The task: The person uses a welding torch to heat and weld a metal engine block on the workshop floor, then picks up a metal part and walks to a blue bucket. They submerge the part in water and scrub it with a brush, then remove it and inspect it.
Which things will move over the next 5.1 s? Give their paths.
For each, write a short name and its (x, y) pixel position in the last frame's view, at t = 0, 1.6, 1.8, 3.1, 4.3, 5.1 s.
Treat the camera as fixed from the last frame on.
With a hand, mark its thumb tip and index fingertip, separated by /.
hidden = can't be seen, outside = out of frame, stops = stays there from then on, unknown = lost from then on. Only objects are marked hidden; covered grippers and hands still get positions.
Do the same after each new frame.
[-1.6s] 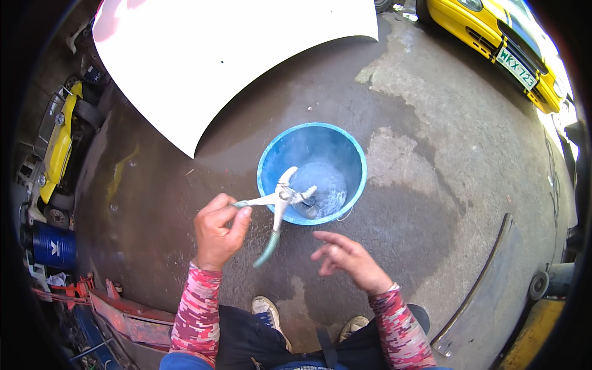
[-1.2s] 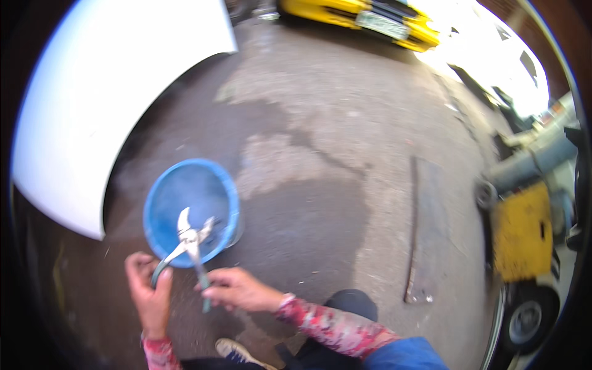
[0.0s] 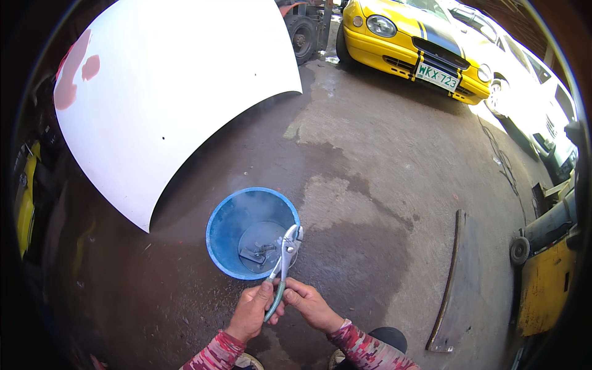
green-handled pliers: (284, 262) (257, 256) (233, 244) hidden hidden (290, 290)
blue plastic bucket: (253, 233) (253, 233) (253, 233) (276, 267) stops
left hand: (263, 281)/(275, 302) (261, 282)/(269, 286) (239, 274)/(244, 271) (271, 292)/(266, 290) (273, 291)/(272, 291) (275, 294)/(272, 292)
right hand: (285, 291)/(273, 285) (291, 283)/(289, 275) (295, 263)/(306, 253) (317, 273)/(321, 249) stops

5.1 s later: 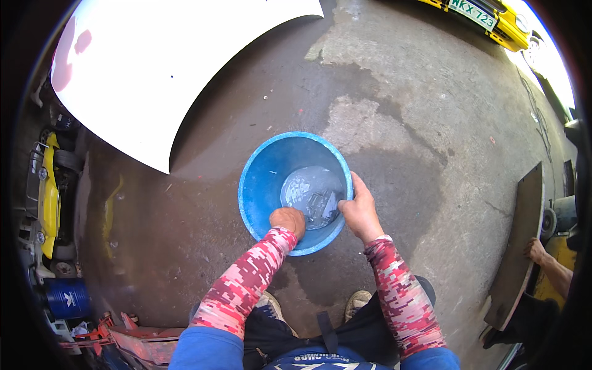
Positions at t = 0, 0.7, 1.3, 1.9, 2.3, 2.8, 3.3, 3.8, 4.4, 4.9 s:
left hand: (295, 224)/(293, 223) (306, 229)/(290, 223) (312, 229)/(294, 225) (305, 228)/(291, 224) (311, 232)/(297, 226) (305, 227)/(291, 223) (309, 229)/(295, 224) (308, 230)/(293, 225) (303, 227)/(295, 225) (308, 230)/(294, 224)
right hand: (342, 201)/(346, 174) (338, 201)/(343, 170) (340, 202)/(345, 171) (348, 198)/(352, 169) (348, 201)/(353, 171) (347, 202)/(351, 170) (347, 201)/(351, 170) (348, 201)/(354, 172) (350, 198)/(357, 170) (354, 196)/(358, 170)

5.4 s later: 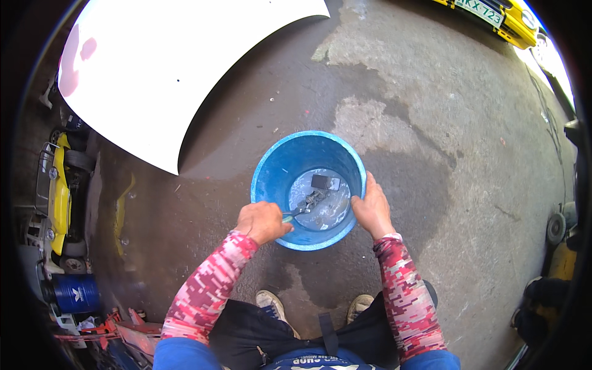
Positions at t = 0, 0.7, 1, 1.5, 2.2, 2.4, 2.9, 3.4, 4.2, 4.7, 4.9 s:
green-handled pliers: (298, 211) (275, 216) (274, 218) (275, 208) (275, 214) (275, 221) (284, 221) (286, 232) (300, 232) (309, 230) (302, 215)
blue plastic bucket: (309, 191) (307, 192) (307, 192) (307, 192) (309, 190) (311, 190) (292, 199) (281, 209) (285, 208) (290, 203) (296, 201)
metal hinge bracket: (316, 197) (310, 168) (312, 165) (308, 158) (305, 167) (302, 186) (300, 203) (295, 223) (304, 227) (323, 211) (309, 196)
left hand: (289, 229)/(271, 224) (261, 249)/(247, 262) (255, 249)/(251, 265) (250, 237)/(252, 258) (263, 241)/(250, 255) (273, 241)/(255, 251) (283, 236)/(266, 235) (285, 244)/(270, 241) (301, 245)/(287, 239) (306, 242)/(293, 238) (305, 234)/(291, 228)
right hand: (360, 196)/(371, 172) (319, 205)/(343, 169) (326, 199)/(337, 171) (349, 179)/(358, 157) (364, 170)/(382, 161) (361, 184)/(365, 177) (338, 192)/(341, 178) (326, 196)/(325, 176) (331, 196)/(329, 175) (339, 190)/(338, 169) (346, 191)/(343, 170)

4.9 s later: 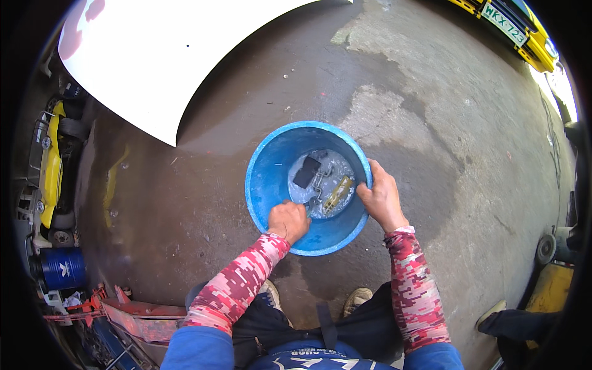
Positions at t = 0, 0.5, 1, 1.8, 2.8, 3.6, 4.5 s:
green-handled pliers: (310, 203) (307, 208) (312, 217) (307, 222) (314, 218) (312, 218) (306, 210)
blue plastic bucket: (309, 188) (306, 191) (305, 192) (305, 193) (303, 193) (308, 190) (325, 184)
metal hinge bracket: (319, 182) hidden hidden hidden (331, 195) (330, 195) (336, 188)
left hand: (311, 222)/(296, 215) (309, 226)/(294, 218) (311, 230)/(296, 222) (311, 229)/(294, 222) (315, 228)/(298, 220) (313, 227)/(297, 221) (300, 231)/(281, 229)

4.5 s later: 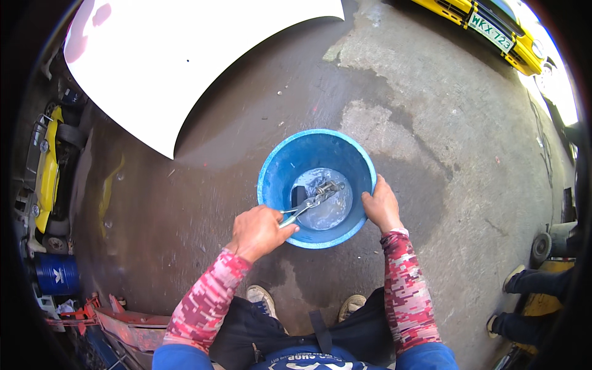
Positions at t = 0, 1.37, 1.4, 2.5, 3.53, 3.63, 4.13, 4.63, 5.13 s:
green-handled pliers: (300, 211) (296, 214) (297, 214) (286, 196) (158, 362) outside (116, 291) (140, 287) (157, 261)
metal hinge bracket: (327, 191) (340, 172) (341, 171) (370, 166) hidden hidden hidden hidden hidden
left hand: (294, 231)/(276, 229) (277, 241)/(270, 230) (275, 241)/(270, 229) (280, 230)/(290, 228) (172, 369)/outside outside (121, 310)/(124, 316) (140, 300)/(141, 305) (166, 290)/(167, 295)
right hand: (367, 189)/(378, 174) (352, 169)/(342, 171) (351, 170)/(343, 170) (375, 163)/(361, 152) unknown

